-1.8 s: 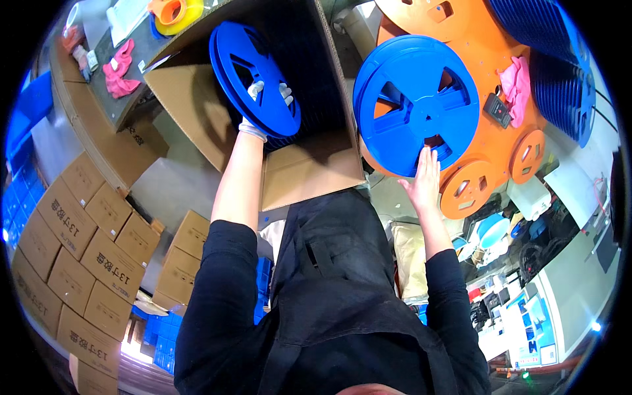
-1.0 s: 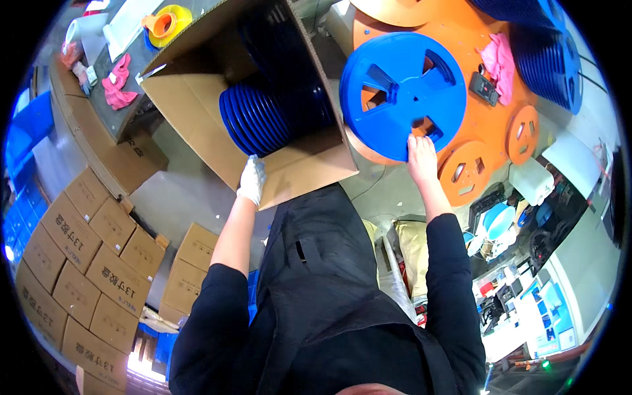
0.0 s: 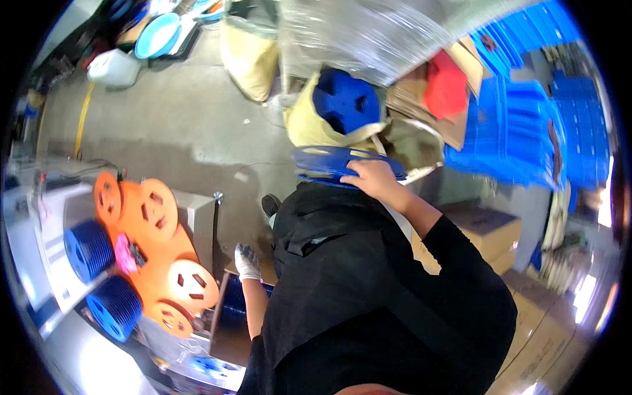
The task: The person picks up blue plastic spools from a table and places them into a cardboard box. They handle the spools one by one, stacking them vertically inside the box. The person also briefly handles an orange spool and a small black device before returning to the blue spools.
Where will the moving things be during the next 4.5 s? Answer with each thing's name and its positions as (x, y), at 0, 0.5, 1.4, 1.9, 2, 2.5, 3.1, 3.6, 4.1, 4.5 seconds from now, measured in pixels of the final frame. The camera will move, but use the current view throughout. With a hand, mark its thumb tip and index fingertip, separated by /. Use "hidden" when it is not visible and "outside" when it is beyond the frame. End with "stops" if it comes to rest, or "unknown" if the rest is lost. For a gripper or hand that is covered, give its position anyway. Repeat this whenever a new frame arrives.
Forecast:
small stack of blue spools: (346, 164) (432, 116) (415, 125) (381, 157) (382, 160) (419, 120) (419, 120) hidden hidden hidden
brown paper sack: (410, 150) (410, 150) (402, 137) (405, 148) (413, 140) (389, 144) (397, 152) (409, 161) hidden hidden
left hand: (237, 245)/(240, 243) (264, 174)/(264, 173) (355, 148)/(354, 144) (345, 158)/(344, 150) (356, 158)/(357, 146) (331, 135)/(337, 138) (356, 160)/(361, 153) (243, 230)/(237, 228) (281, 261)/(281, 257) (285, 265)/(284, 262)
right hand: (342, 180)/(352, 172) (424, 156)/(428, 155) (386, 154)/(388, 160) (370, 169)/(371, 177) (370, 164)/(369, 169) (405, 172)/(420, 167) (420, 169)/(422, 169) (332, 189)/(320, 181) (259, 155)/(259, 151) (136, 258)/(137, 251)

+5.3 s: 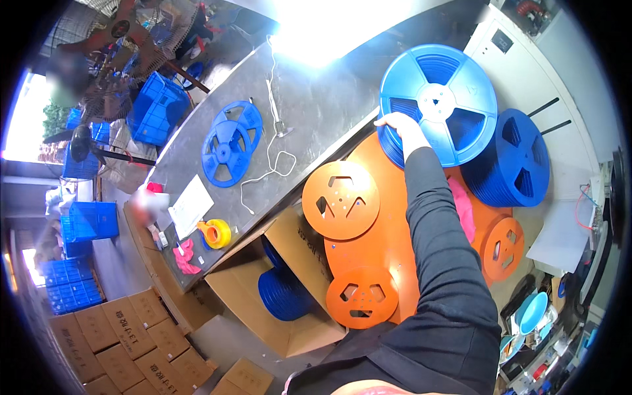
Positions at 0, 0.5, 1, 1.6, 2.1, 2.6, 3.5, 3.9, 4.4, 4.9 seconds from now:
tall stack of blue spools: (437, 105) (427, 129) (361, 273) (352, 327) (385, 327) (403, 335) (420, 343) (415, 355) (414, 360) (403, 351)
blue plastic spool: hidden hidden hidden (331, 354) (373, 349) (366, 354) (295, 357) (338, 286) (349, 279) (344, 282)
blue plastic spool: hidden hidden hidden hidden hidden hidden (399, 363) (398, 368) (404, 375) (381, 362)
left hand: (302, 369)/(301, 367) (303, 372)/(302, 368) (294, 339)/(294, 340) (262, 339)/(258, 328) (293, 345)/(287, 333) (371, 359)/(352, 330) (286, 366)/(320, 356) (343, 299)/(327, 278) (351, 302)/(343, 280) (372, 364)/(367, 329)
right hand: (370, 126)/(371, 126) (389, 180)/(395, 169) (361, 287)/(359, 281) (408, 379)/(389, 375) (442, 371)/(424, 369) (399, 381)/(393, 364) (434, 388)/(426, 377) outside outside outside/(400, 393)

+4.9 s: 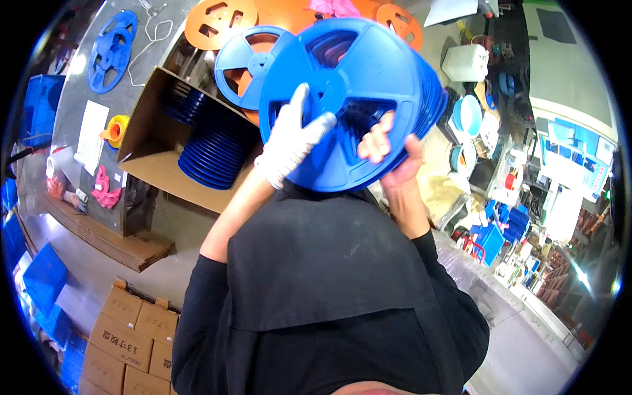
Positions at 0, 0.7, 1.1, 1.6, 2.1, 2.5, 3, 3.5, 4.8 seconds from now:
tall stack of blue spools: (355, 103) (377, 126) (382, 129) (386, 136) (379, 136) (355, 125) (335, 129) (339, 147) (339, 107)
blue plastic spool: (334, 101) (246, 118) (257, 112) (259, 92) (240, 85) (198, 121) (189, 181) (189, 148) hidden
blue plastic spool: hidden (367, 121) (373, 124) (375, 130) (369, 130) (345, 123) (327, 126) (333, 144) (335, 102)
left hand: (327, 121)/(298, 90) (229, 144)/(280, 113) (240, 132)/(294, 111) (239, 103)/(296, 85) (218, 98)/(274, 73) (189, 129)/(228, 94) (192, 182)/(201, 172) (189, 147)/(199, 141) (214, 143)/(212, 133)
right hand: (415, 140)/(386, 128) (426, 141)/(408, 132) (430, 149)/(413, 139) (432, 155)/(415, 144) (428, 152)/(411, 141) (408, 136)/(390, 127) (401, 134)/(381, 123) (399, 159)/(385, 147) (436, 129)/(411, 127)

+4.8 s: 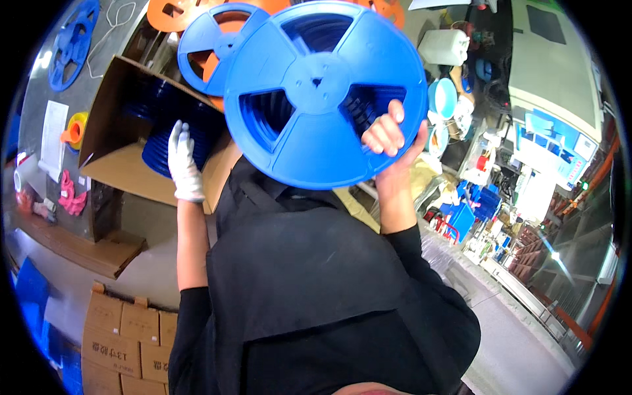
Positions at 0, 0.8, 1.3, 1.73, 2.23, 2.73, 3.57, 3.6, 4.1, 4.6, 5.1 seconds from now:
tall stack of blue spools: (325, 95) (337, 133) (371, 146) (358, 144) (339, 134) (337, 140) (313, 112) (313, 111) (324, 98) (337, 128) (361, 140)
blue plastic spool: (320, 89) (222, 119) (251, 115) (229, 92) (170, 177) (155, 141) hidden hidden hidden hidden hidden
blue plastic spool: hidden (324, 131) (358, 139) (348, 139) (329, 130) (330, 137) (310, 108) (310, 107) (317, 93) (232, 113) (229, 122)
blue plastic spool: hidden hidden hidden hidden hidden hidden hidden hidden hidden (319, 127) (347, 134)
left hand: (183, 135)/(180, 123) (232, 146)/(260, 123) (231, 143)/(287, 125) (206, 110)/(259, 83) (167, 177)/(184, 159) (150, 142)/(167, 134) (178, 173)/(184, 167) (177, 169)/(183, 163) (219, 125)/(211, 107) (257, 138)/(258, 105) (217, 154)/(262, 126)
right hand: (429, 123)/(403, 119) (369, 150)/(353, 141) (400, 156)/(384, 147) (397, 156)/(383, 144) (400, 151)/(383, 142) (402, 159)/(386, 151) (417, 129)/(390, 130) (419, 130)/(392, 131) (429, 128)/(401, 125) (363, 162)/(343, 143) (398, 152)/(383, 146)

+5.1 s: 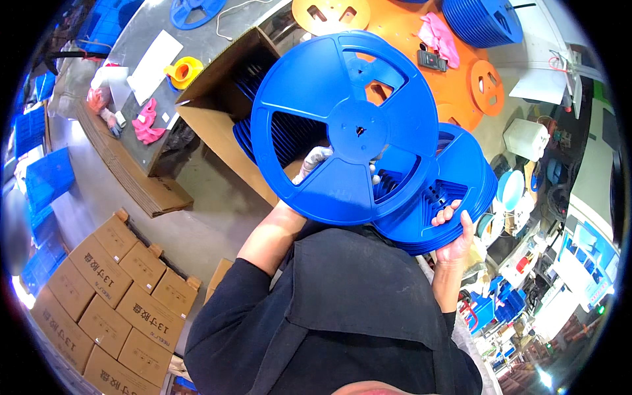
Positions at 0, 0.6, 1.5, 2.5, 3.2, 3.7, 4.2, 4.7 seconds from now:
tall stack of blue spools: (439, 191) (426, 182) (415, 182) (425, 143) (434, 164) (434, 182) (428, 183) (422, 176)
blue plastic spool: (349, 128) (322, 97) (249, 118) hidden hidden hidden hidden hidden
blue plastic spool: (431, 182) (419, 175) (405, 176) (423, 142) (401, 154) (330, 126) (326, 99) (254, 149)
left hand: (329, 149)/(371, 145) (300, 107)/(341, 97) (248, 119)/(257, 117) (298, 125)/(296, 111) (388, 171)/(386, 141) (313, 151)/(352, 141) (303, 105)/(348, 94) (254, 152)/(268, 139)
right hand: (465, 211)/(455, 203) (463, 207)/(452, 198) (458, 212)/(449, 204) (491, 213)/(476, 208) (429, 200)/(414, 175) (467, 203)/(455, 187) (466, 203)/(456, 188) (475, 201)/(458, 193)

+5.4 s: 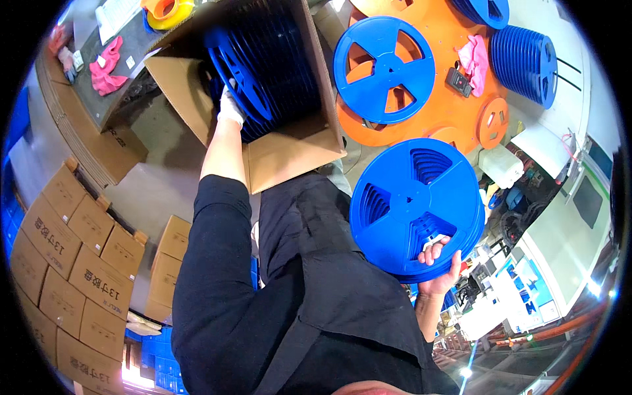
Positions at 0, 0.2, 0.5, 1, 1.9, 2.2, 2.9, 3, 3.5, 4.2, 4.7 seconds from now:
tall stack of blue spools: (417, 208) (423, 206) (431, 186) (456, 194) (435, 228) (429, 224) (417, 206) (417, 206) (413, 213) (430, 191) (445, 193)
blue plastic spool: (411, 202) (418, 200) (425, 177) (464, 197) (452, 251) (434, 199) (223, 230) (207, 167) (230, 71) (269, 49) (269, 49)
left hand: (236, 76)/(251, 77) (227, 116)/(240, 115) (250, 125)/(251, 121) (407, 180)/(408, 147) (363, 160)/(406, 179) (358, 114)/(411, 131) (229, 131)/(259, 119) (224, 125)/(245, 119) (230, 72)/(248, 75) (246, 110)/(247, 109) (370, 152)/(388, 133)
right hand: (461, 252)/(446, 240) (471, 260)/(454, 245) (485, 250)/(467, 239) (494, 258)/(478, 245) (461, 255)/(448, 243) (459, 253)/(446, 241) (459, 239)/(446, 227) (460, 241)/(446, 229) (453, 252)/(439, 241) (479, 260)/(464, 247) (483, 260)/(470, 247)

